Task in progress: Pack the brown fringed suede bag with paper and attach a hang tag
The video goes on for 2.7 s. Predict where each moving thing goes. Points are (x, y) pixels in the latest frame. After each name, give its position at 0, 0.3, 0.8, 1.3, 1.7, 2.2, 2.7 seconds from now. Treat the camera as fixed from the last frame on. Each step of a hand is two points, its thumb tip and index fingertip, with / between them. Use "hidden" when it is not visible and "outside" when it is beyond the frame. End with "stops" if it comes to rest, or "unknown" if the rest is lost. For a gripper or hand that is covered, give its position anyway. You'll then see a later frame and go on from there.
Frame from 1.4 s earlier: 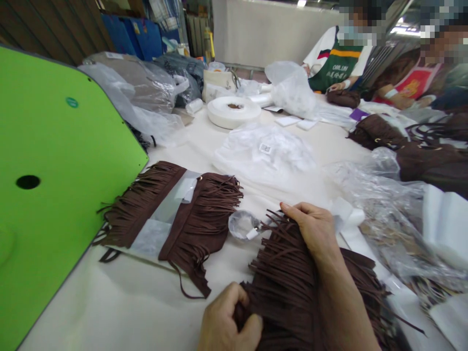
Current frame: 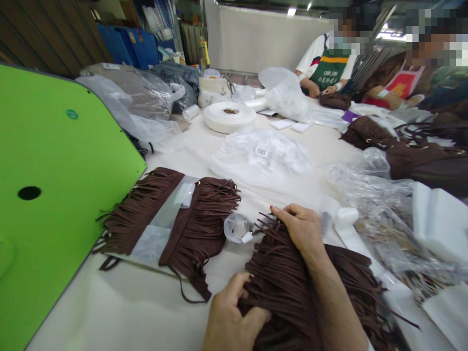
brown fringed suede bag: (311, 292) (312, 294) (317, 298) (317, 300) (310, 300) (309, 308) (305, 303)
left hand: (261, 311)/(262, 288) (266, 306)/(269, 305) (251, 305)/(268, 296) (273, 287)/(268, 267) (245, 271)/(249, 275) (236, 277)/(242, 272) (230, 276)/(238, 272)
right hand: (272, 205)/(278, 221) (273, 206)/(280, 221) (272, 206)/(277, 220) (274, 205)/(279, 221) (263, 208)/(268, 221) (262, 207)/(267, 218) (260, 209)/(264, 218)

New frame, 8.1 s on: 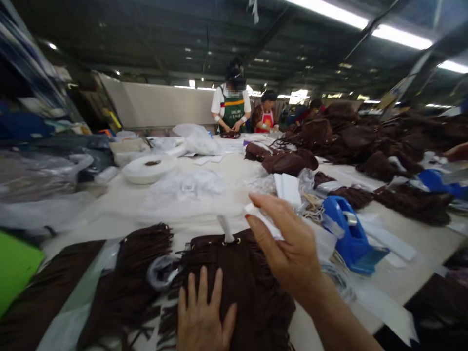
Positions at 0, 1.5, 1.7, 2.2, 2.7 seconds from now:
right hand: (251, 229)/(243, 207) (252, 277)/(244, 268) (273, 268)/(278, 269) (241, 289)/(236, 263) (238, 300)/(230, 280)

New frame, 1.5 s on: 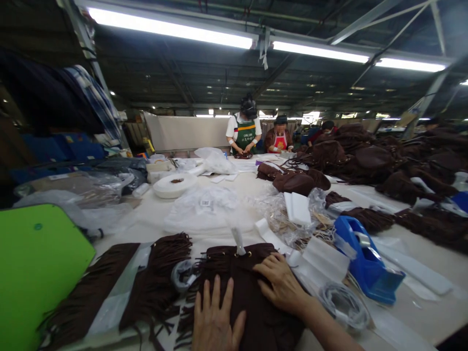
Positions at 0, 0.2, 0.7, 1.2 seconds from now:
right hand: (262, 281)/(254, 272) (282, 274)/(287, 276) (251, 291)/(248, 266) (249, 297)/(242, 280)

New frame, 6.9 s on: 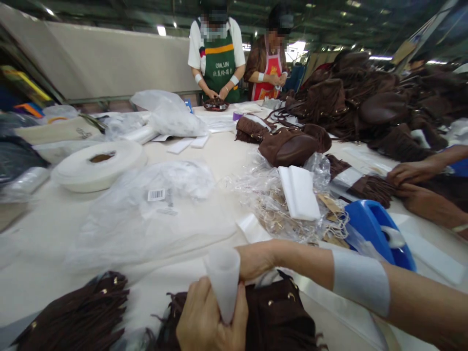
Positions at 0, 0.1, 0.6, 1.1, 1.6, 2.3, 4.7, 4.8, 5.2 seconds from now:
brown fringed suede bag: (245, 327) (242, 332) outside outside outside (245, 336) hidden hidden hidden
rolled white wrapping paper: (224, 278) (226, 262) (216, 332) outside outside hidden hidden hidden hidden
long white paper strip: (257, 232) (257, 232) (257, 232) (257, 232) (257, 232) (257, 232) (240, 220) (244, 221) (246, 229)
left hand: (232, 295)/(230, 291) (235, 276)/(231, 279) (228, 338)/(237, 305) outside/(234, 350) (232, 276)/(229, 271) (249, 276)/(255, 268) unknown
right hand: (221, 283)/(219, 286) (235, 261)/(232, 270) (268, 314)/(255, 285) outside outside unknown

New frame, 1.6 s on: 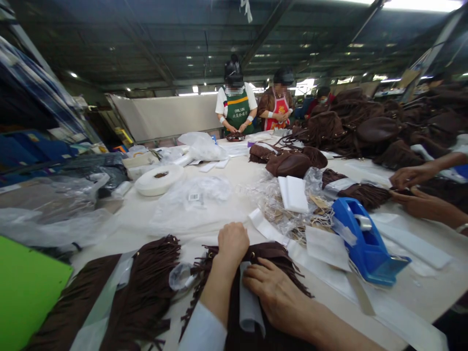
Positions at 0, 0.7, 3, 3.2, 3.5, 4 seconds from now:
brown fringed suede bag: (249, 302) (251, 277) hidden hidden hidden (248, 272)
long white paper strip: (303, 257) (303, 257) (251, 215) (253, 216) (254, 217) (262, 236)
left hand: (242, 232)/(241, 233) (254, 241)/(260, 242) unknown

